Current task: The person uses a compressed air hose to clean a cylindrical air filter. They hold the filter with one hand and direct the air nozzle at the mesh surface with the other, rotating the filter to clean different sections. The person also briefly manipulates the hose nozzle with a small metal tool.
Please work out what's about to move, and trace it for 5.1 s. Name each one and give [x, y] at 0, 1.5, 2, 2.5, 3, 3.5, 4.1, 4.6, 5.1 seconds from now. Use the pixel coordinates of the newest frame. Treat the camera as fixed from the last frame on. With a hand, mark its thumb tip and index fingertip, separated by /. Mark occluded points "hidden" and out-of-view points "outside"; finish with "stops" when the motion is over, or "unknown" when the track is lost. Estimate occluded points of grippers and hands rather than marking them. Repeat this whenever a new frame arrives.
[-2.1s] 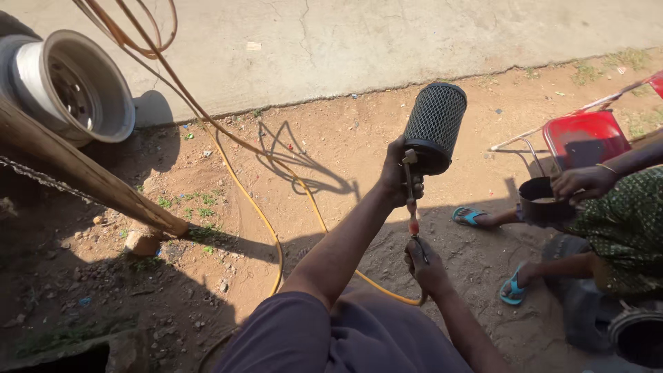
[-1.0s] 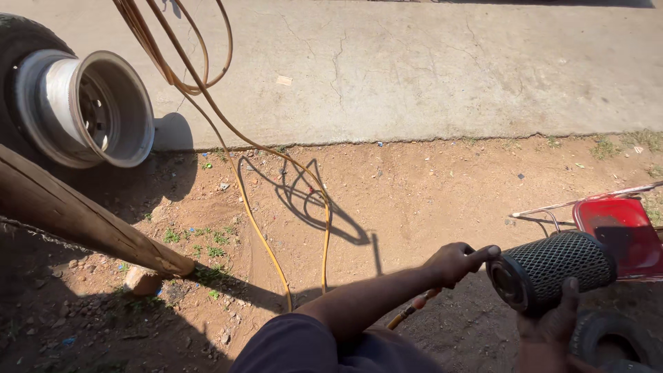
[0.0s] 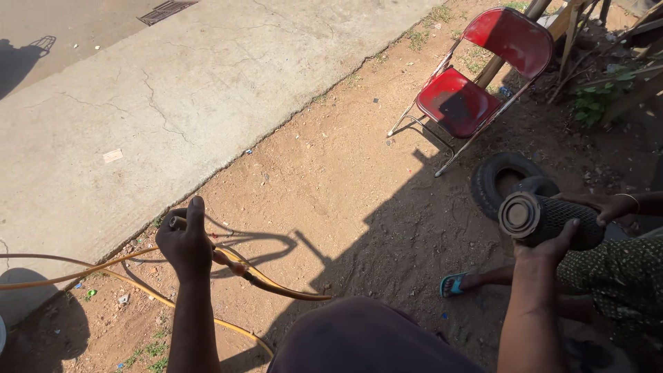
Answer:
cylindrical mesh air filter: [552, 221] [388, 56] hidden hidden hidden hidden hidden hidden hidden
air hose with metal nozzle: [203, 242] [212, 293] [242, 277] [241, 277] [232, 270] [282, 258] [268, 262] stops
L-shaped metal hex key: hidden [372, 252] [280, 219] [310, 239] [442, 327] [370, 237] [315, 225] [320, 223] [321, 219]
left hand: [196, 201]/[199, 217] [200, 256]/[208, 267] [251, 244]/[243, 236] [243, 248]/[243, 250] [231, 244]/[233, 250] [289, 235]/[289, 238] [278, 238]/[277, 239] [277, 238]/[276, 242] [277, 237]/[274, 244]
right hand: [578, 222]/[556, 205] [338, 175]/[326, 164] [270, 222]/[265, 228] [304, 237]/[298, 244] [431, 318]/[443, 335] [364, 241]/[357, 236] [296, 238]/[291, 232] [292, 239]/[289, 231] [290, 240]/[285, 233]

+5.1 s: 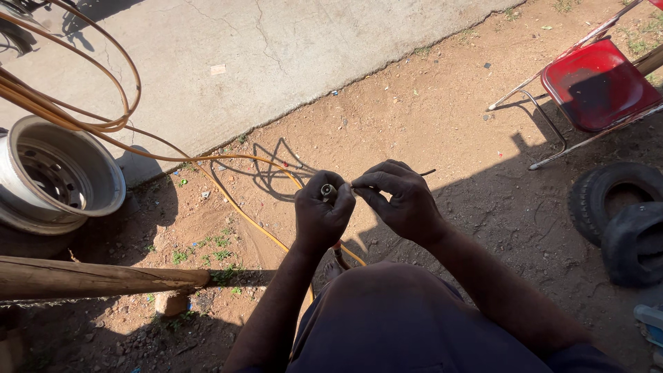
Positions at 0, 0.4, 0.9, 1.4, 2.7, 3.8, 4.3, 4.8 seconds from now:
air hose with metal nozzle: [330, 206] [330, 205] [329, 204] [328, 205] [246, 240] [359, 156] stops
L-shaped metal hex key: [399, 180] [397, 179] [397, 179] [397, 178] hidden [415, 175] [421, 186] [401, 182]
left hand: [348, 185]/[343, 190] [344, 186]/[340, 189] [342, 184]/[339, 189] [341, 185]/[339, 188] [245, 249]/[267, 249] [365, 154]/[371, 161] [377, 162]/[380, 169] [378, 161]/[374, 169]
right hand: [360, 192]/[357, 183] [356, 192]/[353, 183] [354, 191]/[353, 181] [353, 190]/[352, 182] [303, 221]/[300, 218] [370, 165]/[374, 159] [381, 176]/[393, 139] [398, 188]/[398, 167]

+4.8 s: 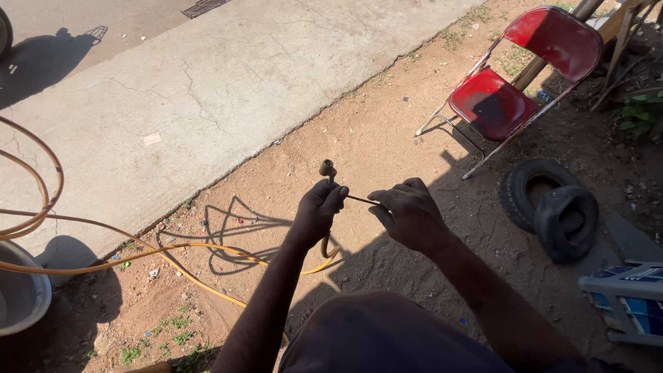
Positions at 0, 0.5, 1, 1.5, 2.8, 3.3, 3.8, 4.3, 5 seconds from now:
air hose with metal nozzle: [329, 193] [326, 197] [310, 187] [309, 188] [318, 194] [317, 189] [316, 186] stops
left hand: [345, 190]/[343, 199] [338, 196]/[340, 203] [325, 184]/[324, 193] [325, 186]/[325, 194] [335, 196]/[334, 201] [332, 187]/[330, 197] [331, 184]/[328, 197] [332, 179]/[329, 193] [330, 175]/[326, 191]
right hand: [371, 209]/[366, 190] [372, 211]/[368, 207] [388, 205]/[386, 217] [387, 221]/[389, 204] [390, 209]/[390, 226] [387, 206]/[382, 218] [384, 216]/[391, 219] [389, 211]/[389, 209] [384, 220]/[386, 198]

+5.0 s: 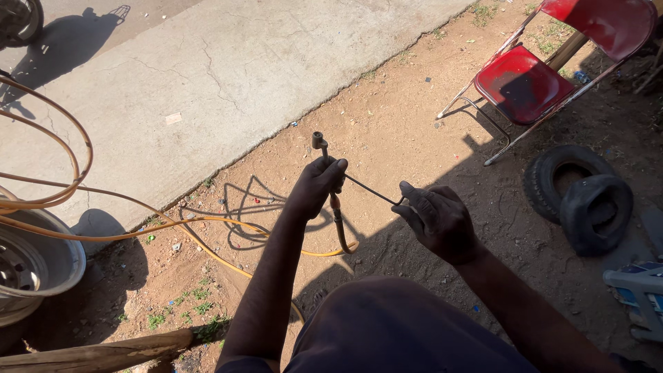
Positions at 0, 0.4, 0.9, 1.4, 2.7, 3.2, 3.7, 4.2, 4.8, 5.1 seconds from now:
air hose with metal nozzle: [328, 169] [332, 170] [333, 171] [334, 173] [358, 162] [358, 162] [361, 163] [362, 164] [362, 160] [365, 157]
L-shaped metal hex key: [374, 192] [375, 191] [372, 187] [375, 187] [417, 159] [416, 161] stops
left hand: [343, 162]/[339, 178] [349, 164]/[345, 179] [327, 152]/[350, 175] [352, 177]/[352, 176] [380, 162]/[378, 159] [380, 163]/[378, 161] [381, 165]/[380, 162] [382, 163]/[381, 168] [387, 177]/[381, 155] [386, 175]/[382, 151]
right hand: [396, 210]/[400, 187] [398, 209]/[395, 198] [397, 205]/[393, 195] [401, 198]/[394, 205] [423, 155]/[411, 149] [422, 154]/[409, 153] [416, 161]/[406, 158] [416, 157]/[404, 161] [415, 164]/[407, 157] [419, 161]/[409, 156]

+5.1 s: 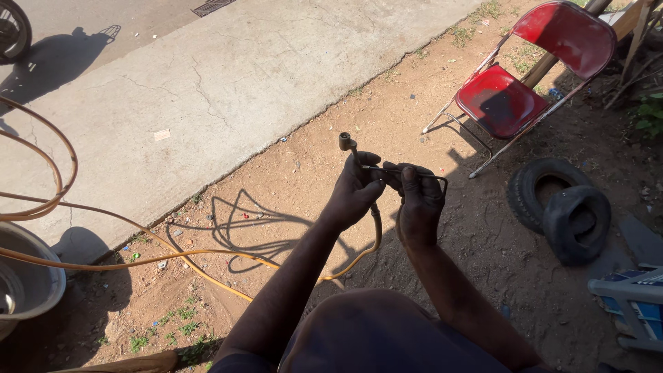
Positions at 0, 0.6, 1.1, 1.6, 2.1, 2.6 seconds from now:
air hose with metal nozzle: [358, 167] [363, 164] [340, 163] [336, 188] [295, 255] [286, 273]
L-shaped metal hex key: [411, 173] [416, 170] [432, 173] [379, 211] [349, 256] [340, 272]
left hand: [379, 184]/[375, 161] [384, 178]/[379, 156] [338, 152]/[353, 154] [333, 175]/[350, 184] [288, 260]/[309, 251] outside
right hand: [410, 170]/[401, 165] [415, 166]/[405, 162] [440, 169]/[427, 163] [375, 219]/[362, 219] [350, 268]/[337, 269] [343, 285]/[332, 288]

